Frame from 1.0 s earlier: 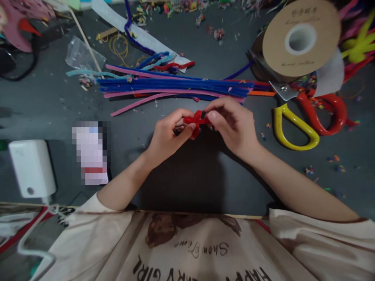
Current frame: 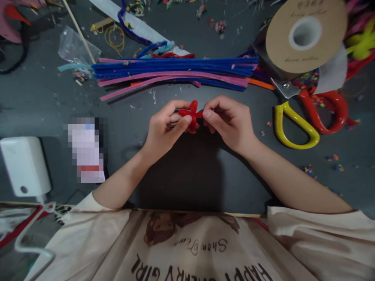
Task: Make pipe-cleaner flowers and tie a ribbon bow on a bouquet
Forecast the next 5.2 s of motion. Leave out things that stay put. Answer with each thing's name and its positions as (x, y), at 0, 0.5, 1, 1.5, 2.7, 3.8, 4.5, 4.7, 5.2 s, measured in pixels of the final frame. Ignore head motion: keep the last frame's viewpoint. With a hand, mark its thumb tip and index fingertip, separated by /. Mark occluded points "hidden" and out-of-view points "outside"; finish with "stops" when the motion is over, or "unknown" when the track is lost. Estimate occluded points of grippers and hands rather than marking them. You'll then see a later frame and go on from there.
red pipe-cleaner flower: (193, 116) (192, 122) (197, 127) (202, 115) (201, 117) (199, 123) (190, 120) (190, 121) (187, 120)
left hand: (194, 117)/(193, 112) (197, 120)/(189, 127) (200, 128)/(196, 134) (198, 120)/(194, 119) (194, 125)/(187, 134) (188, 120)/(182, 134) (197, 121)/(193, 125) (195, 120)/(191, 128) (195, 117)/(189, 125)
right hand: (201, 111)/(206, 120) (196, 125)/(202, 134) (199, 117)/(199, 123) (211, 101)/(207, 108) (200, 118)/(206, 127) (195, 126)/(201, 132) (203, 113)/(203, 123) (200, 115)/(203, 121) (201, 120)/(201, 127)

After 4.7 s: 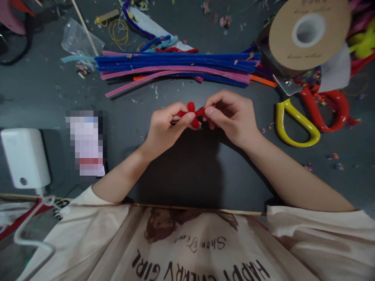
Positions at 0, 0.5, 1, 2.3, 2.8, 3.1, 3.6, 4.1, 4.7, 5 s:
red pipe-cleaner flower: (192, 115) (188, 114) (195, 122) (204, 116) (204, 113) (204, 113) (191, 113) (187, 109) (178, 103) (177, 104)
scissors with yellow and red handles: (285, 84) (285, 84) (285, 84) (285, 84) (285, 84) (285, 84) (285, 84) (286, 84) (278, 102) (274, 113)
left hand: (196, 114)/(193, 123) (196, 111)/(190, 119) (200, 120)/(196, 129) (194, 117)/(189, 128) (202, 121)/(197, 130) (199, 119)/(194, 131) (195, 113)/(197, 111) (192, 106)/(192, 103) (190, 104)/(188, 101) (187, 105)/(187, 103)
right hand: (202, 108)/(204, 116) (202, 114)/(203, 122) (199, 115)/(203, 120) (199, 115)/(207, 124) (201, 109)/(210, 119) (202, 112)/(207, 119) (201, 111)/(201, 115) (277, 122)/(300, 89) unknown

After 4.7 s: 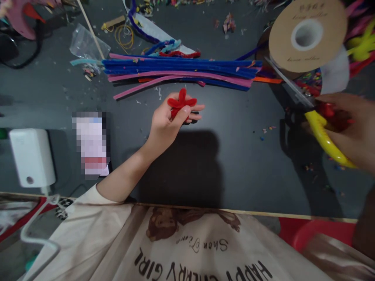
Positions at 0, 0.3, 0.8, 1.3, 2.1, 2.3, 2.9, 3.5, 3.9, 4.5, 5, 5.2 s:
red pipe-cleaner flower: (182, 104) (180, 104) (186, 116) (188, 119) (188, 119) (188, 118) (188, 120) (189, 120) (184, 112) (190, 118) stops
scissors with yellow and red handles: (279, 103) (275, 114) (266, 136) (256, 139) (255, 136) (256, 135) (254, 135) (256, 135) (266, 132) (254, 141) stops
left hand: (193, 104)/(191, 102) (190, 106)/(190, 104) (198, 120)/(194, 124) (201, 124)/(196, 128) (201, 122)/(195, 128) (201, 122)/(194, 129) (201, 123)/(195, 128) (202, 125)/(196, 129) (188, 102)/(192, 109) (197, 111)/(196, 125) stops

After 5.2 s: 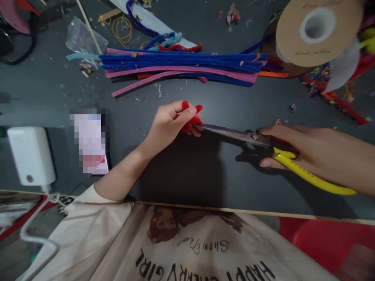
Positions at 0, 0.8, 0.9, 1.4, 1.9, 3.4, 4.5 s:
scissors with yellow and red handles: (255, 137) (263, 134) (271, 129) (269, 125) (259, 131) (258, 135) (253, 136)
left hand: (197, 107)/(197, 121) (196, 106)/(197, 111) (199, 112)/(198, 108) (198, 107)/(198, 110) (203, 114)/(197, 119) (204, 122)/(197, 128) (196, 101)/(201, 116)
right hand: (263, 162)/(259, 143) (265, 161)/(265, 137) (269, 158)/(271, 134) (268, 153)/(272, 130) (259, 158)/(265, 135) (266, 164)/(270, 144) (259, 163)/(260, 143)

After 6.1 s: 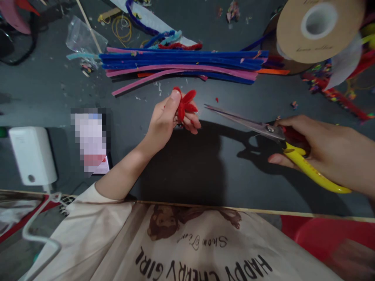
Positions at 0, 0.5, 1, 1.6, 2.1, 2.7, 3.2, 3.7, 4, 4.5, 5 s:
red pipe-cleaner flower: (183, 104) (188, 111) (191, 115) (192, 115) (191, 114) (190, 114) (191, 112) (183, 104) (184, 103) (183, 107) (182, 108)
scissors with yellow and red handles: (270, 129) (265, 131) (264, 133) (265, 134) (275, 126) (268, 135) (268, 132) (266, 128) (268, 124) (255, 129) (254, 128)
left hand: (178, 85)/(195, 111) (205, 111)/(196, 116) (209, 120)/(198, 126) (207, 121)/(201, 125) (207, 118)/(202, 121) (207, 120)/(201, 120) (204, 117)/(202, 118) (185, 94)/(195, 104) (194, 99)/(197, 104) (198, 105)/(196, 115) (196, 105)/(197, 116)
right hand: (267, 160)/(273, 137) (273, 159)/(274, 140) (272, 159)/(277, 142) (270, 162)/(270, 143) (278, 155)/(278, 140) (272, 163)/(274, 144) (273, 157)/(274, 142) (262, 156)/(277, 131) (263, 153)/(274, 131) (250, 158)/(261, 136) (253, 156)/(262, 136)

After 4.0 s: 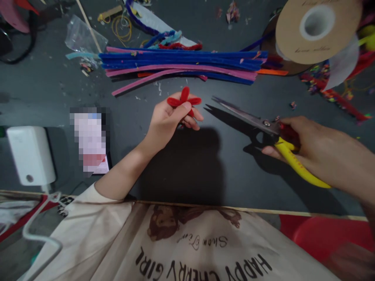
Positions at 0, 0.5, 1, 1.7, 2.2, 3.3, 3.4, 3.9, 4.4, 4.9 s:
red pipe-cleaner flower: (184, 103) (182, 107) (181, 108) (185, 110) stops
scissors with yellow and red handles: (267, 124) (253, 129) (253, 128) (256, 129) (255, 129) (254, 134) (252, 134) (248, 132) stops
left hand: (194, 99)/(197, 104) (198, 105)/(195, 115) (196, 105)/(196, 116) (197, 109)/(198, 118) (197, 110)/(201, 117) (189, 109)/(202, 117) stops
right hand: (262, 153)/(273, 131) (249, 158)/(260, 136) (252, 156)/(261, 136) (256, 156)/(262, 136) (256, 156)/(263, 137) (260, 160)/(263, 142) (257, 159)/(262, 141) (253, 156)/(257, 137) (253, 159)/(258, 137) (253, 155)/(258, 137)

